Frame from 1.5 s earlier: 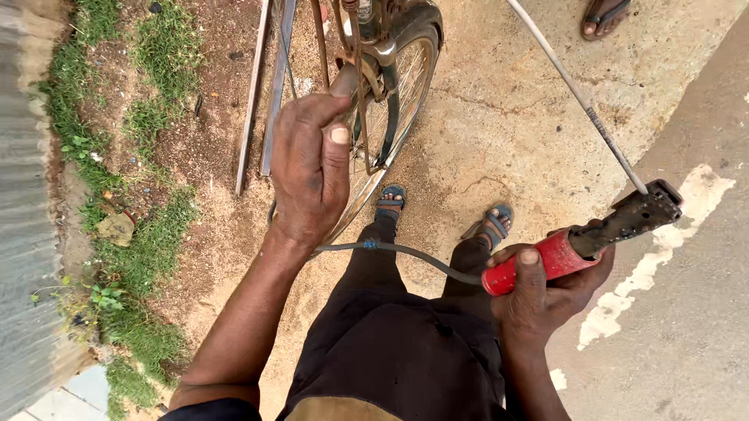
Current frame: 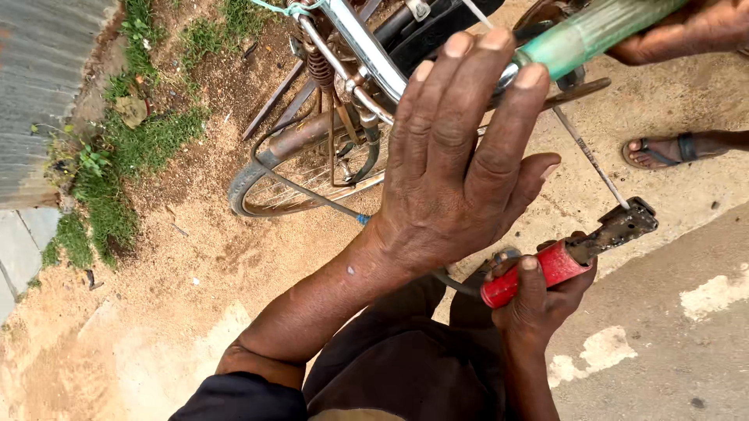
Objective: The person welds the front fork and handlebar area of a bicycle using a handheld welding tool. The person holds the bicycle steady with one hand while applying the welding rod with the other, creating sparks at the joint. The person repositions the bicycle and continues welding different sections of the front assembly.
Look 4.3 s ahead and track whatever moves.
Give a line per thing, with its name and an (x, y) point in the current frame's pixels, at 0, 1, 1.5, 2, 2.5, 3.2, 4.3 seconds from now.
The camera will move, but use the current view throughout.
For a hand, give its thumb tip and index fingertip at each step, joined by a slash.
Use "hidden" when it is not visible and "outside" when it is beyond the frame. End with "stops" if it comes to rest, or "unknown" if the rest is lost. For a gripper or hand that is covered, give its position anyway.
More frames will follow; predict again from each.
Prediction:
red welding electrode holder with rod: (569, 255) (575, 203) (569, 208) (561, 204) (564, 209) stops
old bicycle with green grips: (404, 88) (417, 12) (415, 5) outside outside stops
left hand: (542, 167)/(534, 94) (567, 85)/(552, 10) (575, 82)/(552, 12) (579, 72)/(553, 6) stops
right hand: (527, 259)/(579, 238) (535, 214)/(583, 178) (531, 219)/(577, 183) stops

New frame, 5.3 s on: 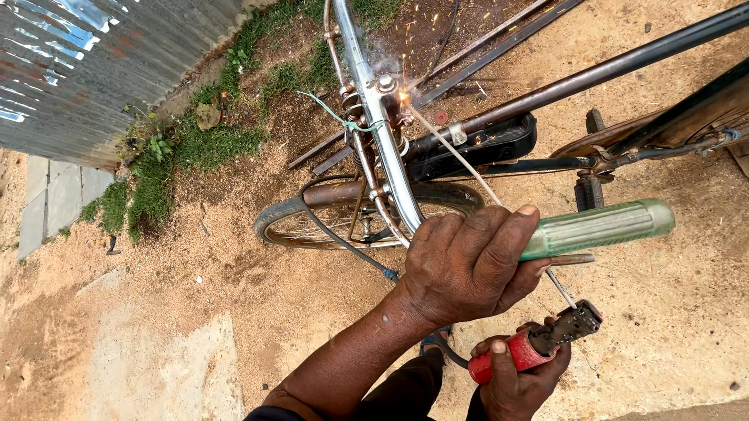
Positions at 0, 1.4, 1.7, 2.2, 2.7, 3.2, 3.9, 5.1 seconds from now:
red welding electrode holder with rod: (535, 345) (527, 347) (527, 346) (538, 354) (521, 347) stops
right hand: (498, 344)/(553, 325) (492, 345)/(546, 329) (492, 346)/(545, 329) (498, 347)/(552, 333) (483, 347)/(540, 329) (486, 344)/(542, 328) (481, 346)/(535, 326) (480, 341)/(535, 322)

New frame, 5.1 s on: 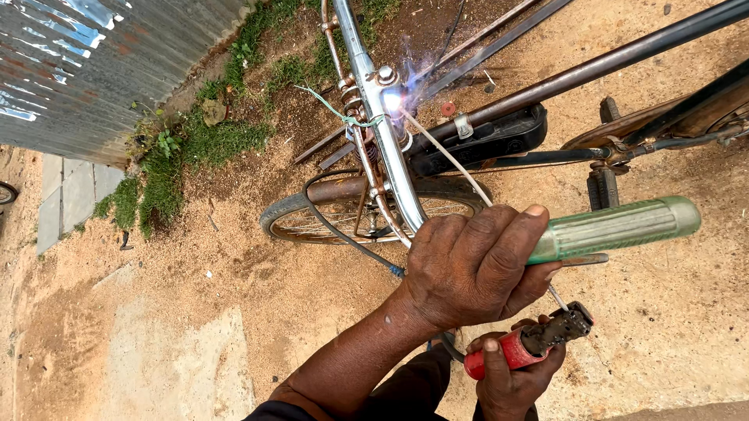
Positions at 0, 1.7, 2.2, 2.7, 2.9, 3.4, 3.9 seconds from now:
red welding electrode holder with rod: (528, 344) outside outside (255, 407) (276, 413) (318, 414) (290, 402)
old bicycle with green grips: (431, 144) (325, 211) (372, 202) (413, 177) (423, 176) (463, 150) (470, 166)
right hand: (489, 340)/(546, 321) outside outside (259, 400)/(264, 401) (280, 405)/(283, 404) (326, 410)/(330, 404) (323, 410)/(328, 398)

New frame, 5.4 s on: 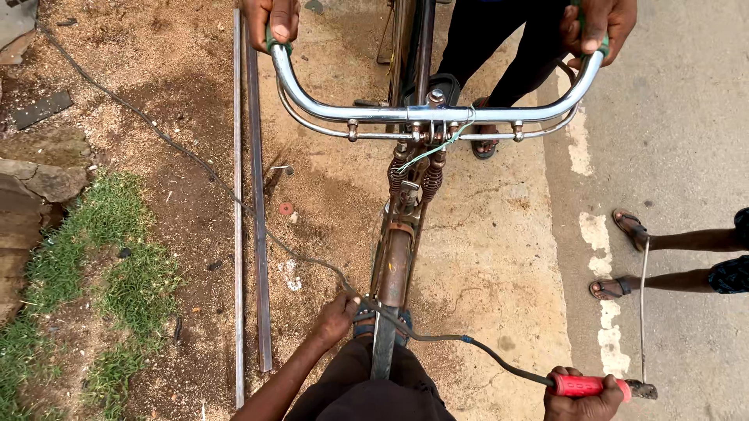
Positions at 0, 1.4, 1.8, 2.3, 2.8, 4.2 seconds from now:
red welding electrode holder with rod: (603, 387) (595, 310) (606, 321) (613, 311) (613, 315) (630, 326)
old bicycle with green grips: (415, 158) (447, 172) (451, 179) (459, 161) (442, 156) (442, 147)
left hand: (358, 300)/(356, 299) (428, 332)/(411, 314) (432, 335)/(414, 312) (446, 322)/(425, 309) (452, 323)/(431, 310) (457, 310)/(417, 279)
right hand: (612, 374)/(602, 378) (589, 298)/(589, 306) (596, 304)/(592, 312) (603, 297)/(606, 304) (609, 300)/(608, 305) (622, 303)/(617, 313)

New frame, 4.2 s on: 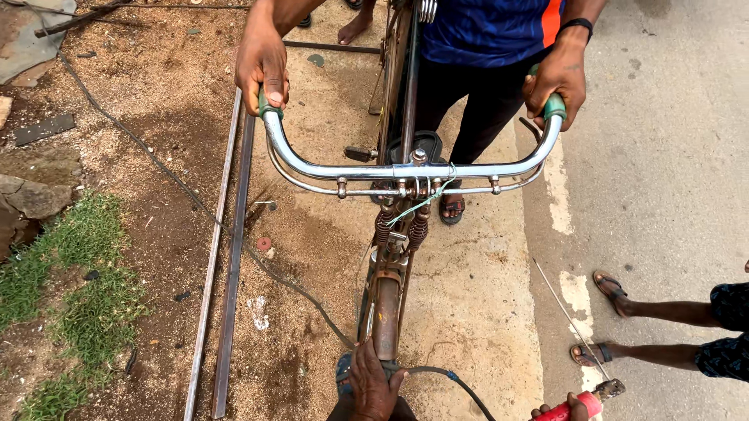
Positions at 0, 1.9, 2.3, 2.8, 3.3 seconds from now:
red welding electrode holder with rod: (580, 407) (606, 420) outside outside (578, 390)
old bicycle with green grips: (404, 205) (415, 204) (418, 206) (421, 225) (428, 229)
left hand: (405, 374)/(366, 336) (405, 374)/(368, 338) (403, 371)/(368, 335) (400, 377)/(365, 339) (425, 362)/(386, 336)
right hand: (571, 380)/(569, 391) (591, 402)/(587, 410) (615, 413)/outside outside (572, 375)/(571, 383)

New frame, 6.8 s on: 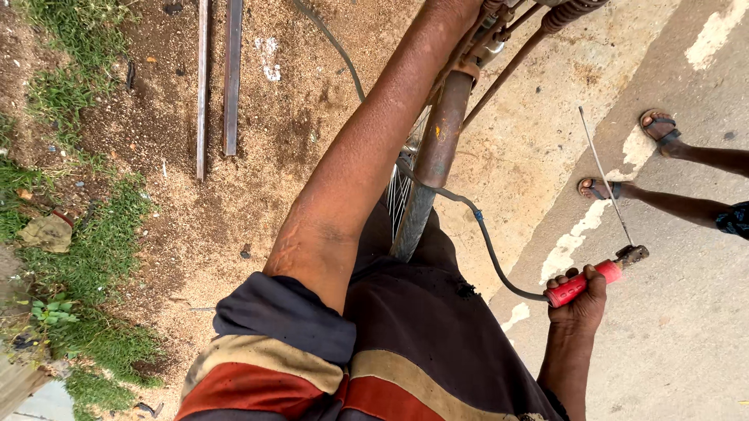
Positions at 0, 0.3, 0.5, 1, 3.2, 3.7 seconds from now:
old bicycle with green grips: hidden hidden hidden (446, 135) hidden (499, 40)

